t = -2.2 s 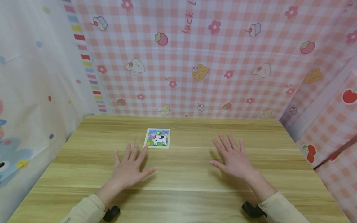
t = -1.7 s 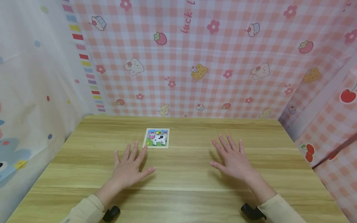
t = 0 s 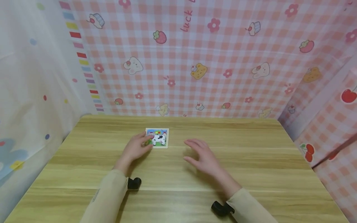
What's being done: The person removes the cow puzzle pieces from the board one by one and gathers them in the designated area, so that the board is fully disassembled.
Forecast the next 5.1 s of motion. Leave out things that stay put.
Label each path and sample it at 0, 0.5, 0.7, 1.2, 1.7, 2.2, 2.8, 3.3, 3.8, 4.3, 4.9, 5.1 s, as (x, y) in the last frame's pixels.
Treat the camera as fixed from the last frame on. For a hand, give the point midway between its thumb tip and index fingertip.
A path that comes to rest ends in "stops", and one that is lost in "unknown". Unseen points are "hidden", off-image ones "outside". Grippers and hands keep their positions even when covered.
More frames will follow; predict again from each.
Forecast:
wooden cow puzzle board: (156, 138) (159, 140) (161, 142) (167, 149) (177, 157) (185, 162) (188, 164) (188, 164) (188, 164) hidden hidden hidden
blue and pink cow-head puzzle piece: (151, 132) (153, 133) (155, 136) (161, 143) (171, 149) (177, 154) stops
blue puzzle piece with colorful balloons: (157, 133) (160, 133) (162, 136) (168, 143) (178, 149) (185, 154) (188, 156) stops
blue puzzle piece with windmill: (164, 133) (167, 134) (169, 137) (175, 143) (186, 150) (193, 153) hidden hidden hidden hidden hidden hidden
left hand: (153, 139) (156, 141) (158, 144) (163, 152) (172, 159) (180, 165) (183, 166) stops
right hand: (183, 148) (181, 144) (182, 143) (184, 142) (185, 146) (186, 149) (184, 151) (178, 152) stops

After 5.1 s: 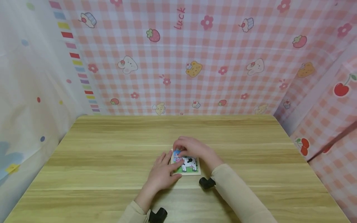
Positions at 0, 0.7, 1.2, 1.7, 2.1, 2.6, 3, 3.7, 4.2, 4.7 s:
blue and pink cow-head puzzle piece: (177, 153) (181, 150) (200, 148) (220, 147) (232, 148) stops
right hand: (175, 152) (180, 146) (199, 145) (218, 144) (228, 144) (228, 143) (228, 142) (228, 141) (223, 136) (200, 143)

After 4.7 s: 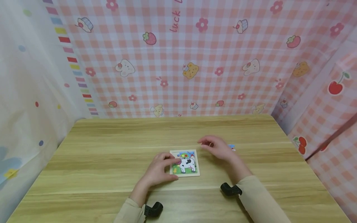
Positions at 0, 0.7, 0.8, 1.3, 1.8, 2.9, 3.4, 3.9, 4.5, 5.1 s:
blue puzzle piece with colorful balloons: (184, 155) (184, 155) (184, 155) (182, 155) (182, 154) (183, 154) (182, 153) (183, 153) (185, 153) (203, 151)
right hand: (198, 143) (181, 149) (180, 150) (178, 153) (179, 154) (179, 154) (179, 152) (180, 152) (181, 150) (199, 148)

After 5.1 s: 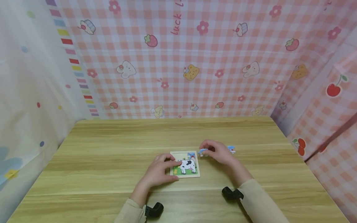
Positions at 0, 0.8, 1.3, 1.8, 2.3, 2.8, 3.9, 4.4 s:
blue puzzle piece with colorful balloons: (204, 152) (235, 148) (242, 148) stops
right hand: (199, 149) (229, 144) (236, 144) (235, 144) (235, 145) (236, 142) (204, 147) (191, 153)

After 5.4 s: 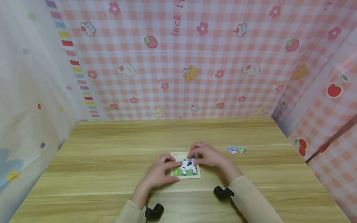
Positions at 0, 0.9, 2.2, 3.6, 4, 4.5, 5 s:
blue puzzle piece with windmill: (192, 157) (193, 156) (192, 156) (224, 153) (234, 153) (247, 152) (254, 153)
right hand: (189, 159) (189, 158) (188, 154) (219, 149) (229, 149) (241, 148) (247, 147)

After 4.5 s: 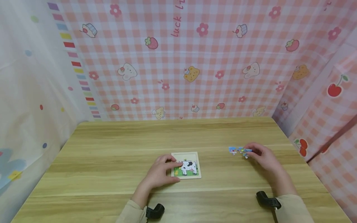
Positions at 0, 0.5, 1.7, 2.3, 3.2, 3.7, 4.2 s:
blue puzzle piece with windmill: (247, 152) (254, 153) stops
left hand: (180, 169) (180, 169) (180, 169) (180, 169) (180, 166) (177, 161) (176, 161)
right hand: (241, 149) (248, 148) (247, 147) (251, 143) (221, 146) (196, 153) (182, 158)

